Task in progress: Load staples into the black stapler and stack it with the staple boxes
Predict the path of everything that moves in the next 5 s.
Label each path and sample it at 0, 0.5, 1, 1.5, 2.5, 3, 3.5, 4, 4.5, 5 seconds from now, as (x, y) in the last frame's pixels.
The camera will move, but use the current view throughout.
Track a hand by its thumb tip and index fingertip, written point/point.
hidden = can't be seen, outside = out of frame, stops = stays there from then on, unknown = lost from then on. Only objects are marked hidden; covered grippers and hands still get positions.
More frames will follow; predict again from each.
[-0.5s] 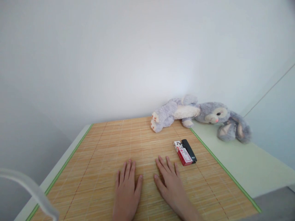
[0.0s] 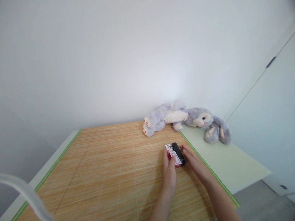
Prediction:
black stapler: (178, 153) (142, 165) (153, 163) (153, 164) (146, 164) (137, 167) (145, 166) stops
red and white staple box: (175, 159) (134, 174) (127, 177) (115, 160) stops
red and white staple box: hidden hidden hidden (109, 191) (100, 187) stops
red and white staple box with grey picture: hidden hidden (135, 177) (135, 177) (133, 195) (132, 194) (132, 196) (142, 186) (134, 187) (134, 187)
small white box with black picture: (169, 149) (135, 160) (132, 150) stops
left hand: (174, 156)/(166, 149) (135, 169)/(133, 162) (131, 179)/(125, 166) (112, 190)/(111, 176) (133, 193)/(133, 178) (132, 192)/(126, 174) (128, 204)/(126, 187) (135, 196)/(136, 185) (132, 197)/(127, 176) (131, 196)/(128, 176)
right hand: (184, 148)/(181, 143) (142, 168)/(148, 155) (152, 164)/(158, 151) (152, 165)/(159, 151) (146, 166)/(142, 161) (143, 161)/(142, 154) (165, 167)/(165, 167) (149, 179)/(152, 187) (137, 173)/(135, 171) (130, 171)/(129, 172)

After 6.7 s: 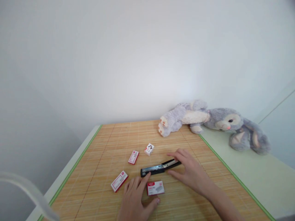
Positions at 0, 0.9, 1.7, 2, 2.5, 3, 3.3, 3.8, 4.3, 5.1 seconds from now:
black stapler: (161, 168) (149, 169) (161, 156) (158, 148) (145, 156) (144, 148) (138, 154) (130, 174) (115, 171) (116, 171)
red and white staple box: (134, 157) (134, 157) (134, 157) (134, 157) (134, 157) (126, 158) (124, 158) (119, 161) (103, 164) (106, 161)
red and white staple box: (119, 181) (119, 181) (127, 176) (127, 173) (129, 171) (124, 170) (123, 170) (118, 174) (101, 177) hidden
red and white staple box with grey picture: (156, 188) (156, 188) (131, 184) (131, 178) (133, 175) (129, 173) (128, 174) (122, 176) (106, 179) (107, 174)
small white box with black picture: (149, 149) (149, 149) (149, 149) (149, 149) (136, 153) (134, 156) (130, 159) (126, 161) (110, 162) (113, 160)
left hand: (154, 199)/(151, 175) (157, 197)/(152, 183) (132, 183)/(127, 169) (134, 177)/(128, 162) (135, 174)/(130, 160) (131, 172)/(125, 161) (130, 172)/(123, 162) (122, 173)/(119, 164) (107, 174)/(103, 167) (108, 171)/(105, 165)
right hand: (171, 174)/(167, 158) (149, 174)/(149, 168) (161, 157)/(159, 152) (157, 150)/(155, 140) (143, 160)/(139, 148) (143, 151)/(141, 142) (137, 157)/(134, 146) (131, 190)/(133, 159) (120, 189)/(117, 166) (120, 188)/(118, 169)

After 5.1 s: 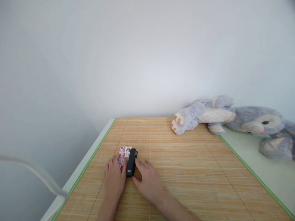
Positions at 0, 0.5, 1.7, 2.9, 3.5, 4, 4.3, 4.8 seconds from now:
black stapler: (131, 163) (132, 163) (132, 162) (132, 162) (132, 162) (132, 162) (132, 162) (148, 159)
left hand: (124, 162)/(120, 156) (124, 161)/(121, 156) (166, 173)/(164, 156) (167, 174)/(163, 157) unknown
right hand: (135, 179)/(133, 160) (135, 178)/(133, 160) (175, 173)/(175, 157) unknown

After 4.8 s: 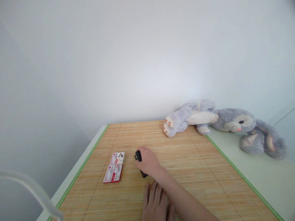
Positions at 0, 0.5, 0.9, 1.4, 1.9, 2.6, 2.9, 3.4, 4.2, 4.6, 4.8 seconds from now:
black stapler: (141, 163) (159, 166) (159, 163) (165, 163) stops
red and white staple box with grey picture: (117, 173) (117, 173) (117, 173) (117, 173) (146, 180) (167, 181) (168, 181) (161, 183) (169, 180) stops
left hand: (167, 202)/(168, 186) (166, 190)/(160, 172) (158, 182)/(153, 167) (141, 178)/(138, 166) (145, 189)/(148, 185) (164, 189)/(164, 177) (159, 188)/(159, 179) (159, 189)/(159, 180) (159, 189)/(159, 178) (164, 188)/(165, 177) (157, 181)/(156, 174)
right hand: (138, 161)/(138, 153) (161, 172)/(155, 168) (167, 158)/(162, 150) (189, 164)/(187, 150) (182, 180)/(178, 180) (173, 177)/(177, 187) (177, 175)/(179, 179) (165, 178)/(164, 179) (181, 179)/(176, 174) (176, 187)/(171, 181) (173, 186)/(169, 177)

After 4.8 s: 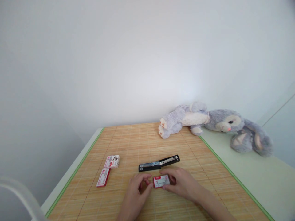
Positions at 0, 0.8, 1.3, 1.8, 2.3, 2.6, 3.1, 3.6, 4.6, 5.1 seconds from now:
black stapler: (159, 164) (162, 170) (161, 170) (164, 170) (153, 170) (151, 172) (166, 161) (165, 164) (159, 168) (159, 167)
red and white staple box: (103, 177) (103, 177) (103, 177) (103, 177) (103, 177) (103, 177) (103, 177) (103, 177) (118, 178) (150, 172)
red and white staple box with grey picture: (161, 181) (159, 181) (159, 181) (159, 181) (159, 181) (159, 181) (163, 180) (150, 173) (154, 172) (154, 172)
left hand: (150, 182)/(149, 175) (149, 179)/(149, 171) (149, 179)/(149, 171) (149, 178)/(149, 171) (149, 179)/(150, 170) (150, 179)/(150, 168) (153, 191)/(167, 177) (150, 181)/(153, 165) (123, 174)/(115, 170) (153, 186)/(149, 161)
right hand: (166, 187)/(162, 177) (156, 173)/(155, 173) (157, 177)/(156, 177) (181, 166)/(177, 161) (152, 172)/(156, 166) (151, 177)/(150, 170) (161, 157)/(162, 156) (162, 155)/(162, 157) (158, 158)/(157, 159) (158, 158)/(158, 159)

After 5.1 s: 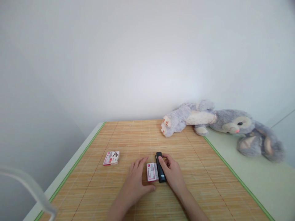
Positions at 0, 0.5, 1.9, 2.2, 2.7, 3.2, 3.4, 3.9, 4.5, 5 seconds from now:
black stapler: (160, 167) (161, 169) (161, 168) (161, 168) (161, 169) (161, 168) (161, 167) (161, 168) (178, 166) (197, 164)
red and white staple box: (108, 158) (108, 158) (155, 173) (155, 173) (155, 173) (155, 173) (155, 173) (154, 174) (170, 168) (189, 164)
small white box with black picture: (115, 157) (115, 157) (115, 157) (115, 157) (115, 157) (131, 157) (146, 157) (153, 159) (168, 157) (185, 154)
left hand: (154, 187)/(150, 160) (152, 182)/(148, 156) (156, 187)/(158, 162) (152, 188)/(150, 159) (148, 173)/(145, 155) (131, 152)/(131, 151) (145, 152)/(145, 152) (149, 155)/(150, 152) (171, 167)/(162, 156) (191, 168)/(179, 155)
right hand: (161, 158)/(160, 158) (161, 159)/(160, 158) (160, 158)/(160, 158) (160, 158)/(160, 158) (161, 158)/(160, 158) (165, 160)/(163, 159) (161, 179)/(163, 163) (160, 187)/(158, 164) (178, 180)/(171, 162) (198, 179)/(192, 165)

